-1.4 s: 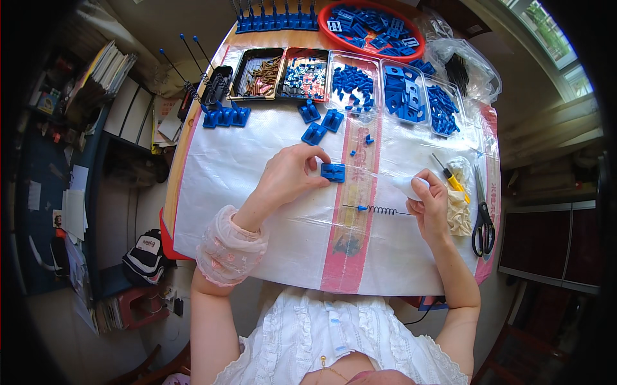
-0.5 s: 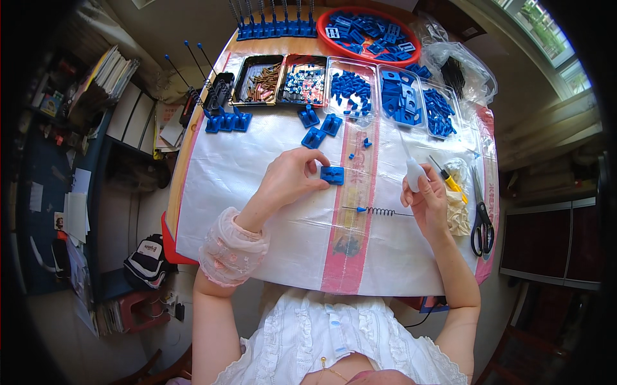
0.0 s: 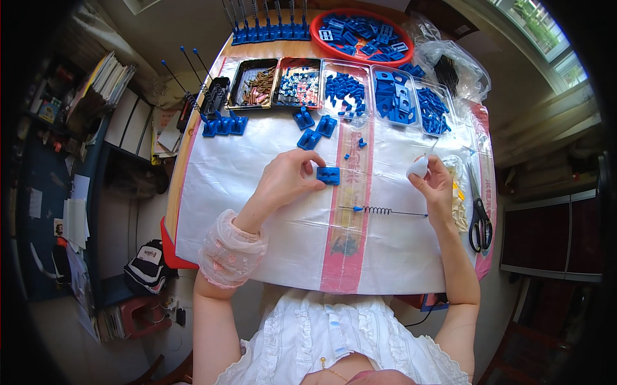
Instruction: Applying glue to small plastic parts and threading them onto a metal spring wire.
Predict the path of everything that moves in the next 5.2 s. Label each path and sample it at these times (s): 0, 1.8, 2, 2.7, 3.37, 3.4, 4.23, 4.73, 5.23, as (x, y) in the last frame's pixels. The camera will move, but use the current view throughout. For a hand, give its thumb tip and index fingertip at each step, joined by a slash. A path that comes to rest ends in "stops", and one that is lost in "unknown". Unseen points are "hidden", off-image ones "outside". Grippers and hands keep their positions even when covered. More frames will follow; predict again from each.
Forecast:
small white glue bottle: (418, 167) (405, 168) (405, 168) (408, 171) hidden hidden hidden hidden hidden
black coiled spring wire with blue tips: (379, 211) (379, 211) (379, 210) (400, 208) (383, 168) (382, 167) (357, 147) (352, 151) (349, 152)
left hand: (318, 187)/(320, 168) (339, 209)/(340, 201) (349, 212)/(348, 207) (362, 218)/(362, 215) (357, 198)/(364, 202) (356, 197)/(364, 201) (326, 187)/(328, 163) stops
right hand: (409, 175)/(415, 164) (400, 178)/(411, 167) (405, 177)/(417, 161) (400, 261)/(396, 247) (370, 190)/(365, 175) (368, 190)/(365, 174) (343, 161)/(345, 153) (340, 164)/(342, 156) (339, 165)/(341, 157)

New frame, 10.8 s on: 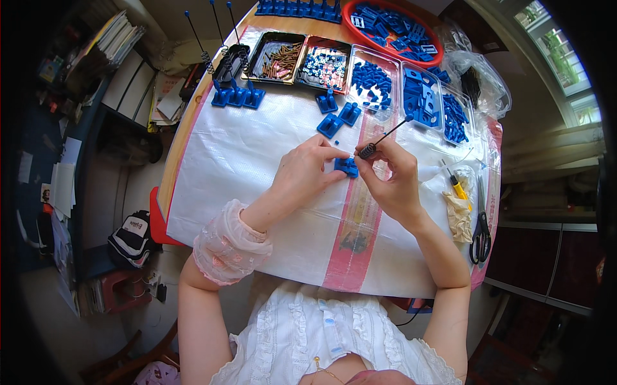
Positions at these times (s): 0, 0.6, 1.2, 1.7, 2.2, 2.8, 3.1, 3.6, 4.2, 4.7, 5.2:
left hand: (341, 175)/(345, 156) (342, 175)/(344, 157) (341, 175)/(345, 157) (340, 175)/(344, 158) (341, 176)/(345, 159) (341, 177)/(344, 160) (340, 177)/(344, 160) (346, 172)/(340, 159) (336, 176)/(316, 170) unknown

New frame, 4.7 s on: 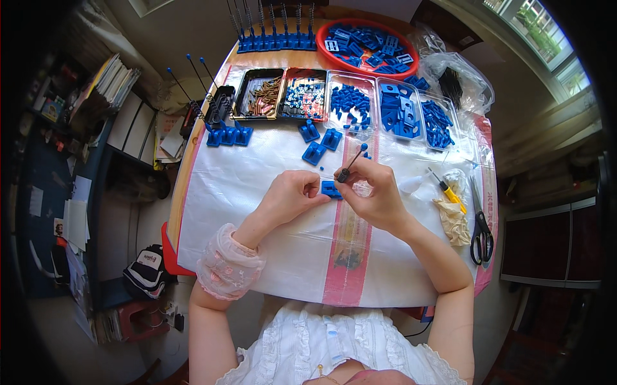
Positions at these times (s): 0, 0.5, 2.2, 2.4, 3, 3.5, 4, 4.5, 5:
right hand: (339, 185)/(342, 178) (339, 185)/(342, 178) (339, 185)/(342, 178) (339, 185)/(342, 178) (338, 185)/(341, 177) (338, 183)/(343, 175) (345, 181)/(341, 171) (388, 202)/(387, 192) (423, 194)/(429, 173)

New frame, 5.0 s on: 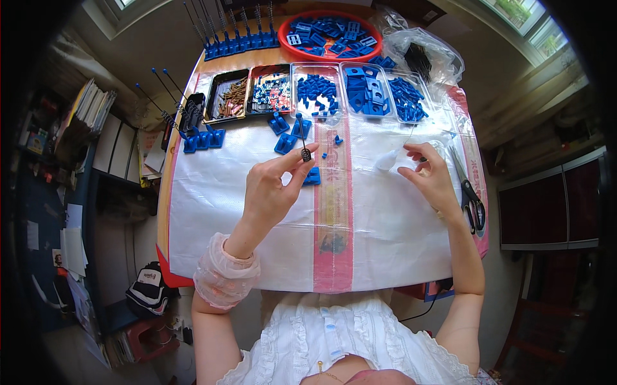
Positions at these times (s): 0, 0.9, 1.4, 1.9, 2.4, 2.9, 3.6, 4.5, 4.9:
small white glue bottle: (386, 161) (392, 159) (420, 154) (399, 178) (386, 182) stops
right hand: (401, 169)/(405, 147) (383, 168)/(389, 157) (428, 151)/(418, 147) (397, 176)/(396, 176) (384, 182)/(386, 182) stops

